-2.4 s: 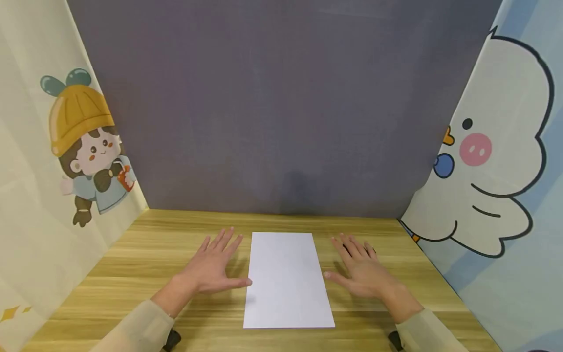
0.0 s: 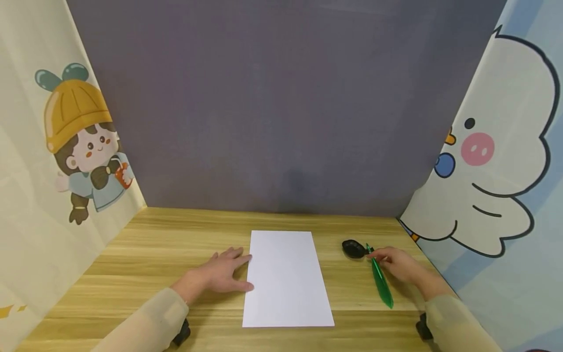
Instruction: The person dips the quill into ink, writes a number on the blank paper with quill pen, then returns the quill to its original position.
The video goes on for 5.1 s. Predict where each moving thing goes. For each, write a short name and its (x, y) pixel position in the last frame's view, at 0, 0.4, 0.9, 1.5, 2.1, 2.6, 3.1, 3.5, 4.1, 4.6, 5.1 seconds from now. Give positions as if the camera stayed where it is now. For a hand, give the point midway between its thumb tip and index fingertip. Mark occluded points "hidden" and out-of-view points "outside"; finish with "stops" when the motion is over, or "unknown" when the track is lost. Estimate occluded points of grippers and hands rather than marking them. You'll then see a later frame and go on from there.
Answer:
green feather quill pen: (379, 277) (379, 277) (380, 277) (376, 265) (383, 237) (386, 225) (390, 226) (388, 227) (385, 228) stops
right hand: (379, 263) (378, 264) (380, 265) (377, 259) (376, 246) (377, 240) (376, 239) (374, 240) (372, 242) stops

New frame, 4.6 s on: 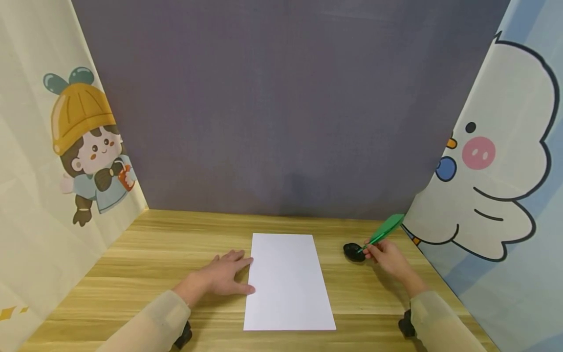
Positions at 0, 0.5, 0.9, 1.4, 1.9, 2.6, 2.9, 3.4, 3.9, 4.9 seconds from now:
green feather quill pen: (383, 232) (384, 232) (385, 231) (371, 224) (345, 218) (324, 216) (320, 215) (316, 216) (315, 218) (312, 219)
right hand: (370, 246) (372, 246) (372, 244) (358, 234) (333, 230) (313, 228) (309, 228) (306, 229) (306, 230) (302, 232)

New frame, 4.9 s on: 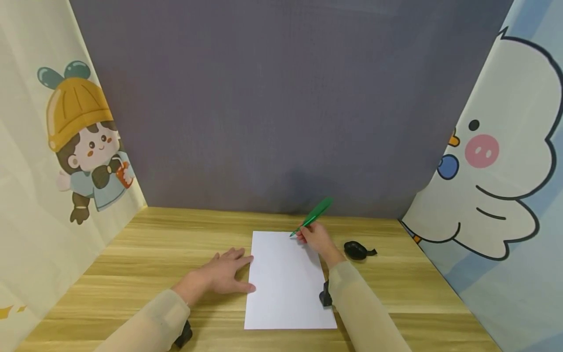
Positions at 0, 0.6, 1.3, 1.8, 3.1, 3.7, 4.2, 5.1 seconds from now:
green feather quill pen: (312, 217) (312, 217) (311, 218) (310, 218) (309, 218) (307, 219) (303, 220) (299, 223)
right hand: (302, 230) (303, 229) (303, 230) (303, 230) (300, 231) (298, 232) (295, 234) (290, 237)

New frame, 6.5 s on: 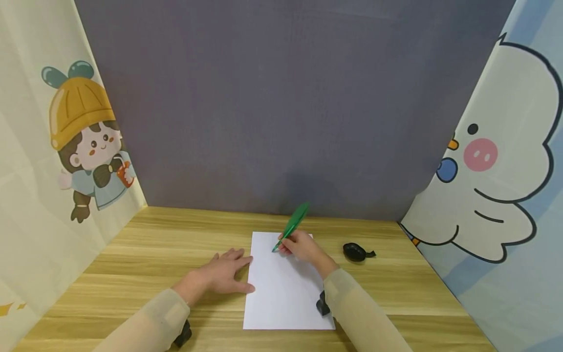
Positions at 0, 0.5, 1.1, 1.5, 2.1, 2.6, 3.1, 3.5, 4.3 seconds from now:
green feather quill pen: (290, 228) (288, 229) (284, 231) (282, 232) (281, 235) (279, 237) (278, 240) (278, 242) (279, 246)
right hand: (283, 244) (279, 246) (276, 249) (274, 250) (272, 253) (271, 257) (270, 260) (270, 262) (271, 269)

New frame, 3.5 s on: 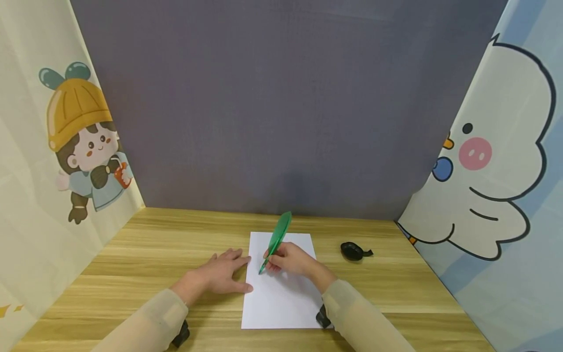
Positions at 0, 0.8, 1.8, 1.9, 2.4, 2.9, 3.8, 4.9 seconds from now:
green feather quill pen: (276, 242) (277, 246) (281, 254) (282, 254) (285, 257) (288, 260) (295, 263) (304, 264)
right hand: (268, 262) (269, 268) (273, 276) (274, 277) (278, 280) (282, 283) (290, 287) (302, 287)

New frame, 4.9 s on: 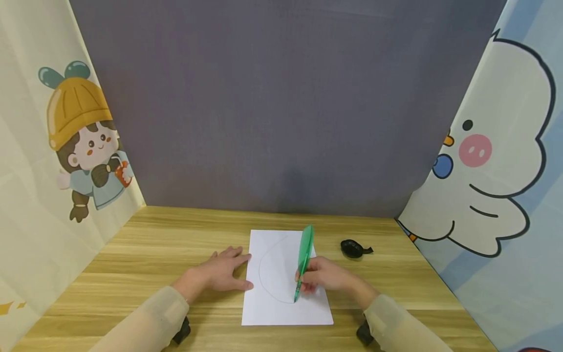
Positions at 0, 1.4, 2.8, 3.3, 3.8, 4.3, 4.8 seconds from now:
green feather quill pen: (304, 262) (316, 256) (327, 243) (329, 239) (329, 235) (327, 231) (324, 229)
right hand: (302, 284) (315, 277) (322, 261) (324, 256) (323, 251) (321, 248) (319, 245)

